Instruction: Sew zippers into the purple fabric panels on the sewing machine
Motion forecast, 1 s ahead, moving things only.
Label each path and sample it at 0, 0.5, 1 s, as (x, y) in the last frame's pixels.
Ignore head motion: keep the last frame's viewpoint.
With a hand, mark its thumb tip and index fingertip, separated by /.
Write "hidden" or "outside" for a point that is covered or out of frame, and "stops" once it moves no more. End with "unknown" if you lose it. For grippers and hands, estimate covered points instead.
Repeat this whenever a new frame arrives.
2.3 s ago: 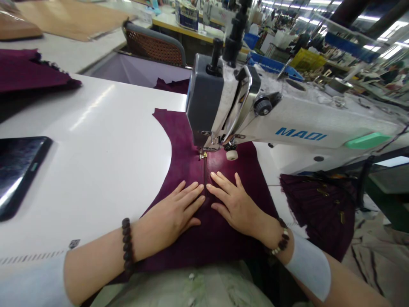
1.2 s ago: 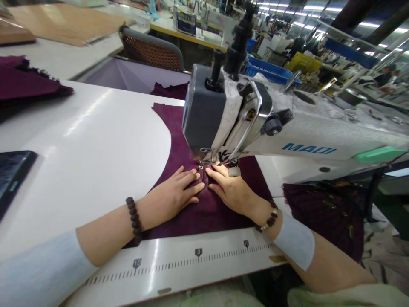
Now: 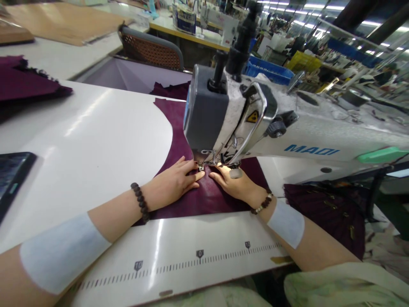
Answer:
purple fabric panel with zipper: (206, 173) (211, 197) (211, 202)
left hand: (200, 183)/(206, 176) (193, 180)/(195, 174) (203, 204)/(200, 175)
right hand: (212, 174)/(210, 172) (205, 238)/(197, 212) (207, 190)/(205, 172)

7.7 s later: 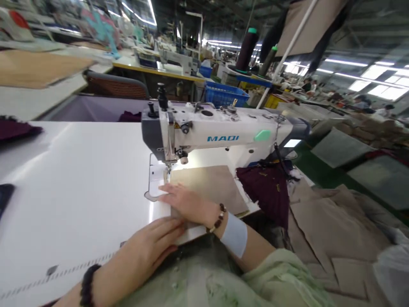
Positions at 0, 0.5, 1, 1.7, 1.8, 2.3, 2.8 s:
beige pocket lining piece: (206, 193) (187, 209) (185, 197) (203, 204) (203, 208) (200, 206) (196, 198)
left hand: (177, 243)/(190, 232) (163, 254)/(164, 237) (151, 223)/(148, 232) (159, 202)/(171, 195) (167, 193)/(175, 187) (170, 187)/(177, 180) (164, 182)/(168, 180)
right hand: (170, 201)/(162, 202) (207, 238)/(197, 229) (202, 213)/(211, 218) (192, 221)/(178, 211) (185, 222)/(172, 207) (179, 210)/(174, 191) (176, 200)/(171, 182)

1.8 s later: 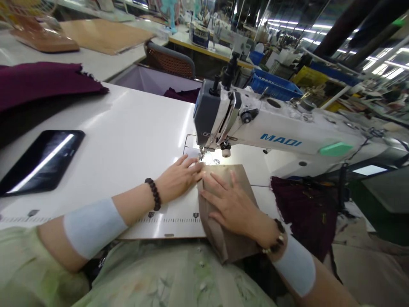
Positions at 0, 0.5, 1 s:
beige pocket lining piece: (230, 207) (226, 204) (223, 193)
left hand: (196, 178)/(204, 175) (200, 173)/(207, 168) (195, 166)/(199, 165)
right hand: (209, 215)/(200, 194) (205, 200)/(203, 178) (203, 189)/(201, 168)

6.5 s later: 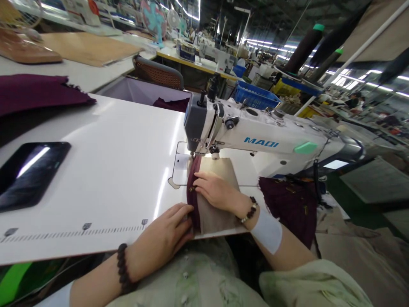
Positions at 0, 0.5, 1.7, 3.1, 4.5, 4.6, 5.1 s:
beige pocket lining piece: (214, 192) (217, 203) (217, 209) (217, 198) (221, 193) (219, 189) (219, 186)
purple zipper with brass pull: (192, 193) (198, 204) (196, 210) (198, 199) (198, 203) (197, 200) (196, 197)
purple fabric panel with slit: (29, 93) (29, 93) (29, 93) (29, 93) (29, 93) outside outside
left hand: (192, 230)/(191, 229) (192, 241)/(200, 240) (194, 187)/(198, 178) (192, 205)/(197, 201) (76, 154)/(77, 149) (6, 134)/outside outside
right hand: (196, 189)/(192, 187) (197, 194)/(193, 183) (200, 196)/(196, 179) (198, 186)/(195, 171) stops

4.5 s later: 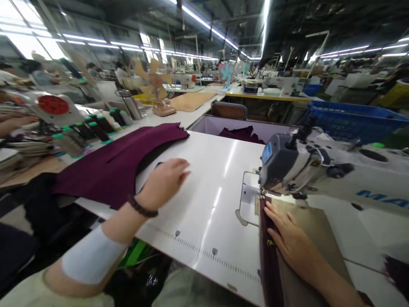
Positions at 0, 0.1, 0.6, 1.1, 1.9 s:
beige pocket lining piece: (305, 252) (302, 244) (302, 239) (302, 259) (301, 260)
purple zipper with brass pull: (270, 251) (268, 246) (267, 242) (268, 249) (269, 246)
purple fabric panel with slit: (118, 158) (115, 154) (115, 146) (187, 195) (208, 191)
left hand: (188, 176)/(187, 171) (162, 159)/(153, 158) (116, 123)/(110, 133) (231, 175)/(218, 183) (231, 245)/(243, 230)

